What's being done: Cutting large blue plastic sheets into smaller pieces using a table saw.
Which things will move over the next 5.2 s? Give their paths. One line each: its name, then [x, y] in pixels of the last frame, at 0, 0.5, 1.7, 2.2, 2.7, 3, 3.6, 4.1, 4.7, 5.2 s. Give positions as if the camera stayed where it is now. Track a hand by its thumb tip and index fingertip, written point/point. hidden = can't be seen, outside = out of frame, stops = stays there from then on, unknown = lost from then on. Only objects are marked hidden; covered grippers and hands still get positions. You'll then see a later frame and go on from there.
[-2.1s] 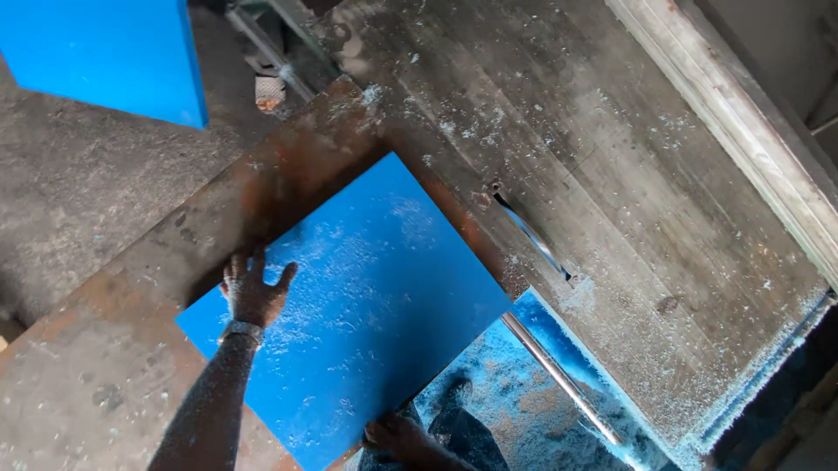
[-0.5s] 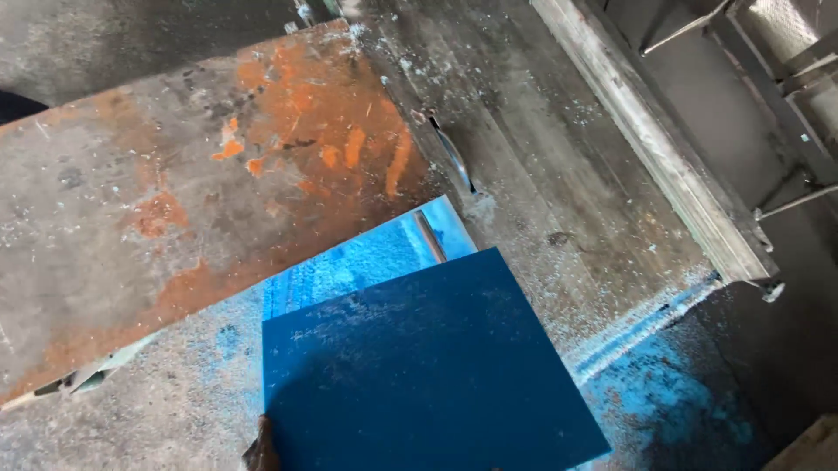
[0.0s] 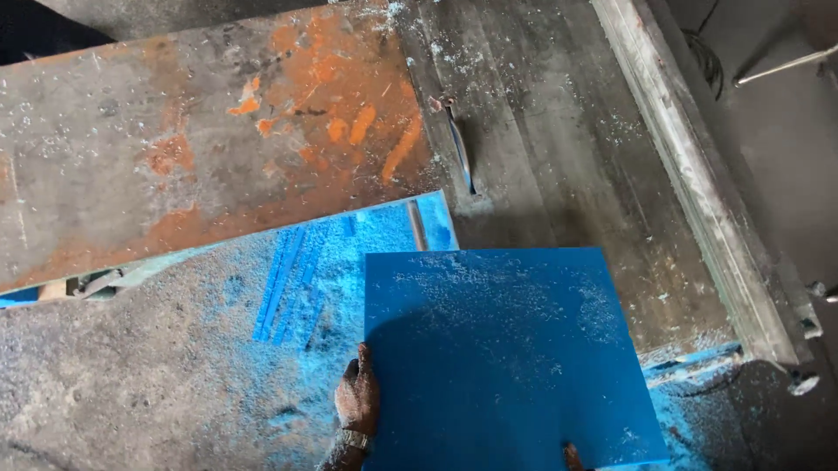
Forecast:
small blue plastic sheet: [500, 360] [534, 331] [554, 287] [550, 282] [547, 279] [522, 272] [535, 267] [529, 264] [537, 262] [535, 253]
left hand: [358, 349]/[364, 368] [430, 352]/[428, 359] [437, 311]/[433, 319] [447, 305]/[437, 314] [451, 300]/[428, 313] [490, 336]/[451, 309] [552, 356]/[536, 305] [543, 363]/[524, 309] [548, 361]/[530, 301] [553, 348]/[531, 290]

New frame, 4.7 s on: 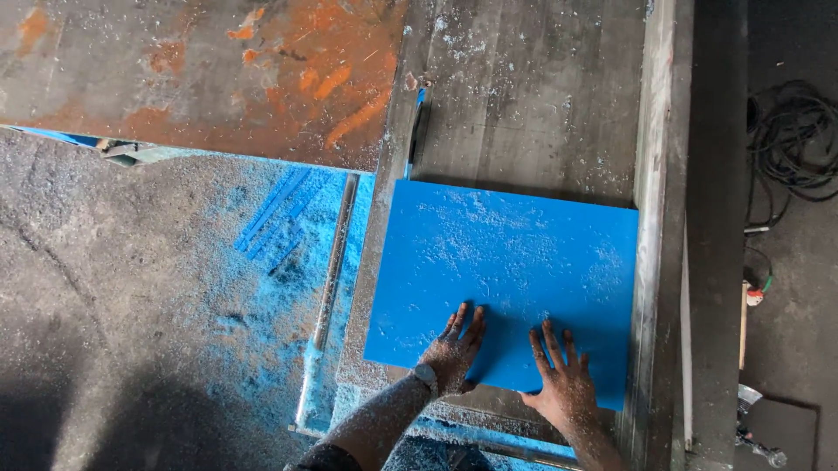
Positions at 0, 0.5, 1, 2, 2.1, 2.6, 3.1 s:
small blue plastic sheet: [505, 288] [508, 279] [508, 270] [496, 247] [501, 241] [507, 219] [513, 198]
left hand: [472, 386]/[480, 322] [482, 377]/[485, 312] [485, 367]/[488, 303] [488, 346]/[488, 278] [492, 339]/[491, 273] [493, 317]/[490, 251] [497, 295]/[495, 229]
right hand: [520, 395]/[531, 328] [521, 385]/[534, 320] [525, 375]/[537, 309] [525, 353]/[538, 284] [528, 349]/[541, 279] [524, 320]/[538, 256] [529, 300]/[543, 234]

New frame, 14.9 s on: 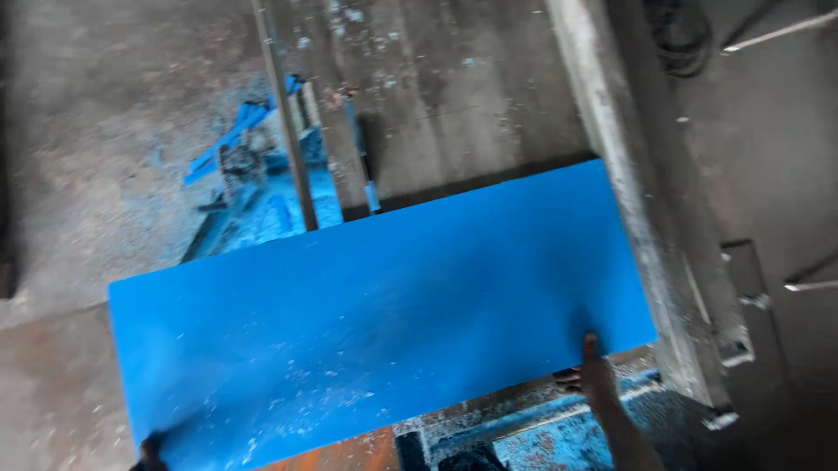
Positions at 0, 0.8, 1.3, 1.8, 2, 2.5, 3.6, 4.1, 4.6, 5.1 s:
long blue plastic sheet: [380, 321] [366, 311] [411, 293] [397, 296] [380, 303] [382, 292] [387, 265] [358, 262] [361, 244] [375, 220]
rusty orange sliding saw table: [65, 399] [65, 399] [92, 410] [103, 411] [99, 392] [97, 381] [78, 404] [174, 397] [148, 399] [70, 375]
right hand: [592, 335]/[569, 364] [595, 324]/[570, 353] [546, 358]/[552, 296] [546, 361]/[544, 295] [537, 362]/[537, 296] [540, 354]/[541, 289] [531, 331]/[531, 266] [525, 320]/[527, 255] [527, 309]/[531, 242] [524, 287]/[523, 219]

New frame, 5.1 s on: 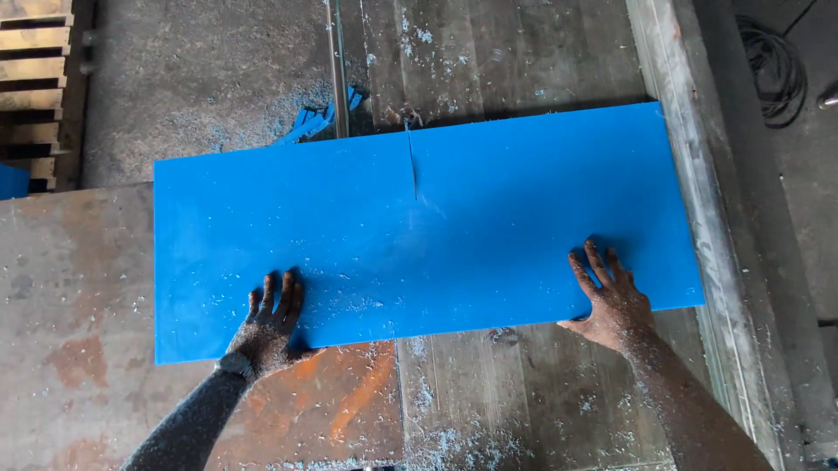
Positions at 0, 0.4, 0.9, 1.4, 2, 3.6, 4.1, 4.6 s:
long blue plastic sheet: [419, 233] [421, 221] [423, 210] [392, 200] [417, 166] [292, 117] [307, 103] [319, 161]
rusty orange sliding saw table: [124, 334] [116, 328] [123, 318] [153, 343] [124, 278] [141, 234] [125, 215] [125, 215]
left hand: [318, 352]/[299, 285] [317, 344]/[298, 274] [319, 334]/[301, 264] [303, 321]/[285, 246] [315, 285]/[296, 216] [327, 219]/[305, 152] [348, 192]/[326, 130] [307, 76]/[294, 49]
right hand: [563, 324]/[570, 252] [564, 316]/[572, 243] [567, 308]/[575, 232] [552, 288]/[562, 216] [563, 260]/[571, 186] unknown

